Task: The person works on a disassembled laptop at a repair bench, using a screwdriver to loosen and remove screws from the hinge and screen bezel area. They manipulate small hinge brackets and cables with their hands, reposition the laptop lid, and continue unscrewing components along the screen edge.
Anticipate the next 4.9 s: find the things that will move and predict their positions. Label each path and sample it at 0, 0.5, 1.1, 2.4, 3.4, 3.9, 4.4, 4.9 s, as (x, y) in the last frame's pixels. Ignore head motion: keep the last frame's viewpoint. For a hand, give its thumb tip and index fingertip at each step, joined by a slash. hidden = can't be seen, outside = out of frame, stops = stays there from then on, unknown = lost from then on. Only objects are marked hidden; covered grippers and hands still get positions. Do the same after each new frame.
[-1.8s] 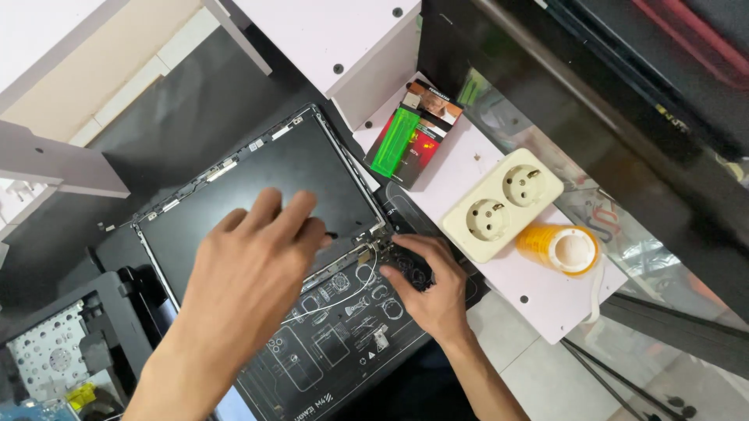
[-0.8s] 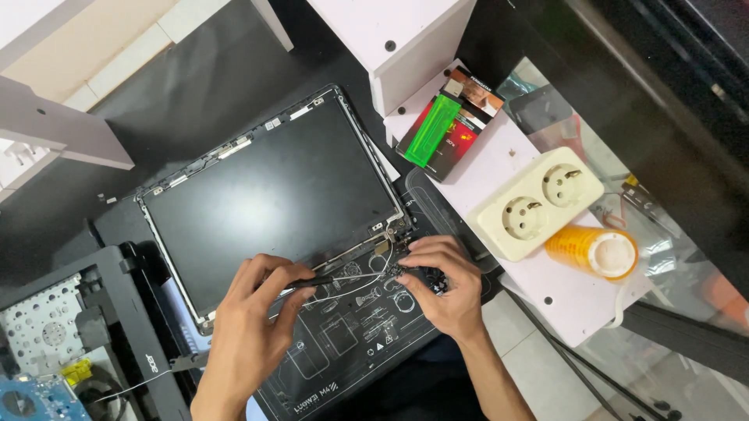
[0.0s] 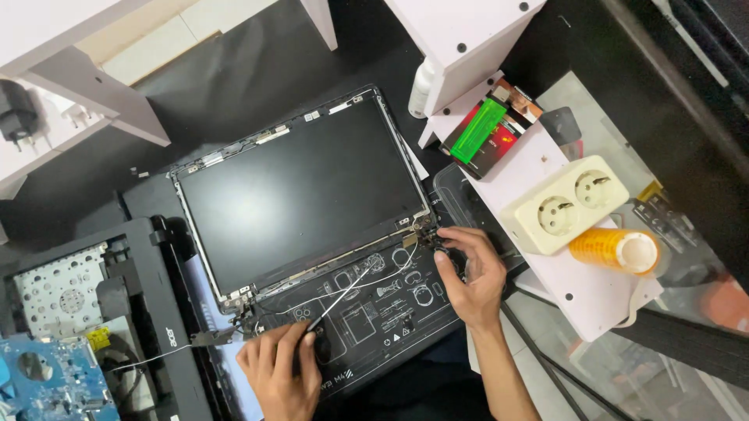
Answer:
black-handled screwdriver: (326, 311) (336, 330) (333, 329) (335, 328) (335, 328) (328, 323) (314, 333) (314, 333)
left hand: (311, 334)/(304, 325) (322, 350)/(313, 337) (320, 348)/(308, 338) (320, 342)/(311, 334) (318, 342)/(312, 334) (310, 345)/(299, 334) (218, 355)/(156, 350) (216, 350)/(148, 343)
right hand: (438, 255)/(445, 232) (436, 256)/(440, 236) (394, 304)/(392, 290) (390, 311)/(389, 296) (388, 312)/(388, 292) (401, 251)/(408, 228) (392, 241)/(408, 203) (398, 242)/(412, 190)

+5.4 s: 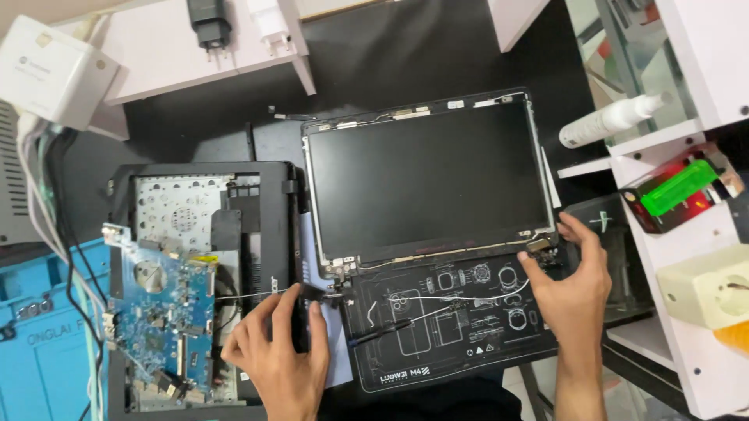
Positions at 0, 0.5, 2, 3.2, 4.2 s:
laptop lid with screen panel: (428, 181) (429, 181) (456, 157) (420, 169) (440, 178)
left hand: (316, 304)/(293, 285) (350, 239)/(321, 209) (216, 172)/(274, 177) (224, 198)/(252, 172) (331, 231)/(325, 215)
right hand: (525, 255)/(568, 215) (535, 276)/(562, 212) (701, 147)/(625, 113) (656, 177)/(603, 160) (569, 243)/(563, 207)

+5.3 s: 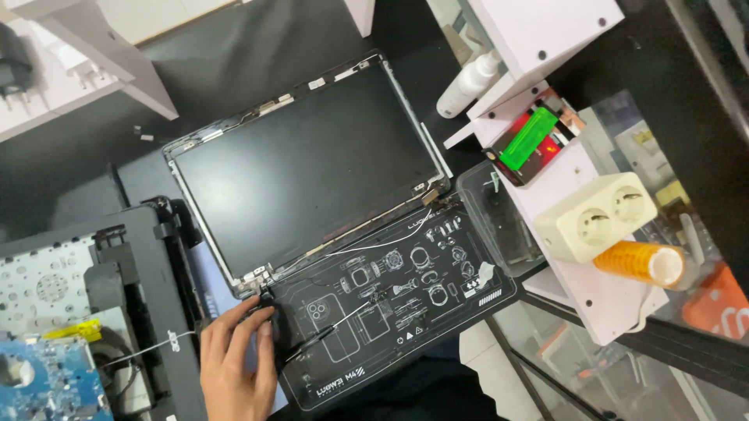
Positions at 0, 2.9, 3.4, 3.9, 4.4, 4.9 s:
left hand: (266, 327)/(268, 309) (330, 343)/(321, 334) (332, 342)/(324, 333) (335, 346)/(324, 338) (306, 379)/(294, 368) outside

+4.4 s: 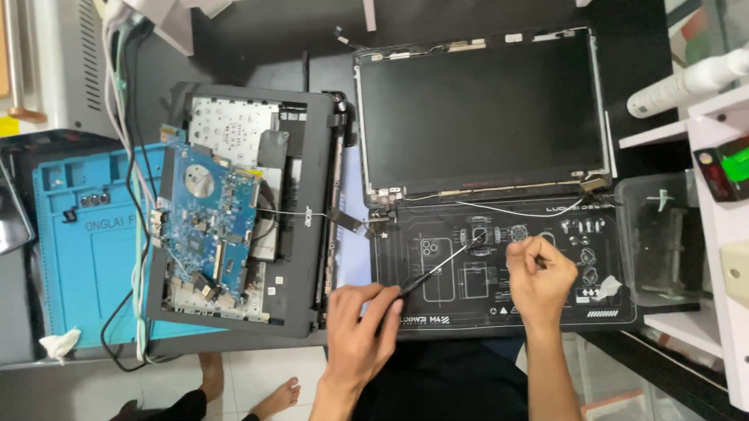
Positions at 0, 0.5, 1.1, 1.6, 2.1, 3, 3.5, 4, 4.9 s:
Acer laptop base with bezel and blue motherboard: (243, 210) (243, 210) (243, 210) (243, 210) (243, 210) (245, 200) (235, 188) (231, 185) (225, 198)
left hand: (391, 300)/(389, 285) (242, 320)/(221, 314) (388, 248)/(384, 228) (378, 225)/(375, 200) (355, 223)/(347, 198) (334, 238)/(336, 188) (320, 214)/(291, 180) (314, 204)/(286, 174) (390, 268)/(375, 249)
right hand: (506, 237)/(528, 270) (538, 219)/(517, 244) (539, 190)/(555, 179) (514, 210)/(519, 190) (535, 205)/(536, 210) (536, 203)/(539, 204) (534, 200)/(537, 207) (536, 203)/(538, 208) (541, 210)/(541, 207)

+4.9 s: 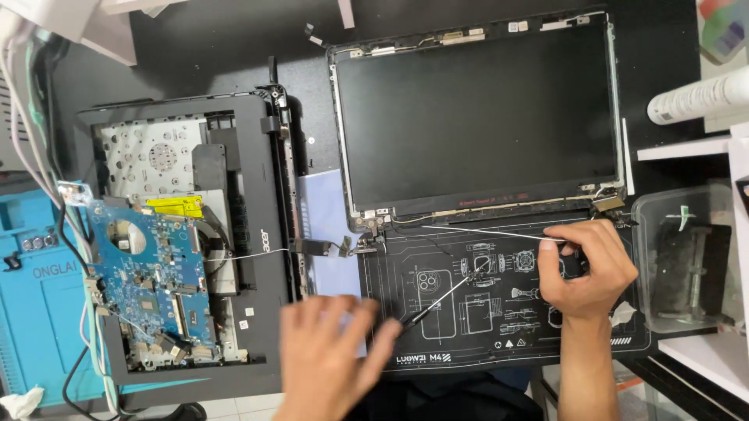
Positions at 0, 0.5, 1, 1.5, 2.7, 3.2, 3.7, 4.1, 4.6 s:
black-handled screwdriver: (424, 311) (355, 264) (268, 205) (384, 266) (424, 275) stops
left hand: (384, 318)/(365, 299) (311, 295)/(301, 287) (256, 229)/(247, 227) (348, 282)/(348, 273) (396, 284)/(397, 279) stops
right hand: (551, 235)/(551, 233) (556, 235)/(555, 230) (555, 249)/(555, 240) (549, 241)/(560, 232) (516, 256)/(517, 242) (521, 251)/(522, 245) (520, 251)/(521, 242) stops

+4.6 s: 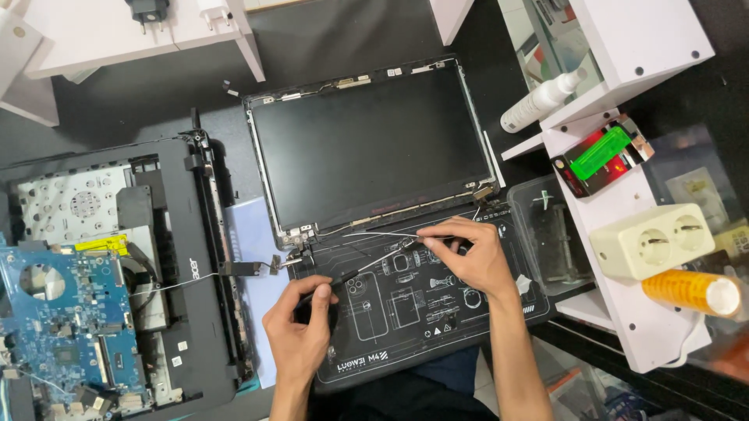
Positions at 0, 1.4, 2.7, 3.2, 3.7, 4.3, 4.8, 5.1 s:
left hand: (326, 285)/(326, 281) (339, 290)/(333, 281) (523, 154)/(502, 147) (512, 170)/(521, 156) (542, 170)/(542, 162) (546, 177)/(551, 165) (539, 170)/(541, 161) (528, 166)/(526, 163)
right hand: (427, 240)/(422, 231) (425, 243)/(423, 233) (485, 218)/(482, 200) (482, 220)/(485, 213) (474, 218)/(490, 207) (472, 221)/(495, 204) (470, 226)/(492, 207) (477, 218)/(501, 202)

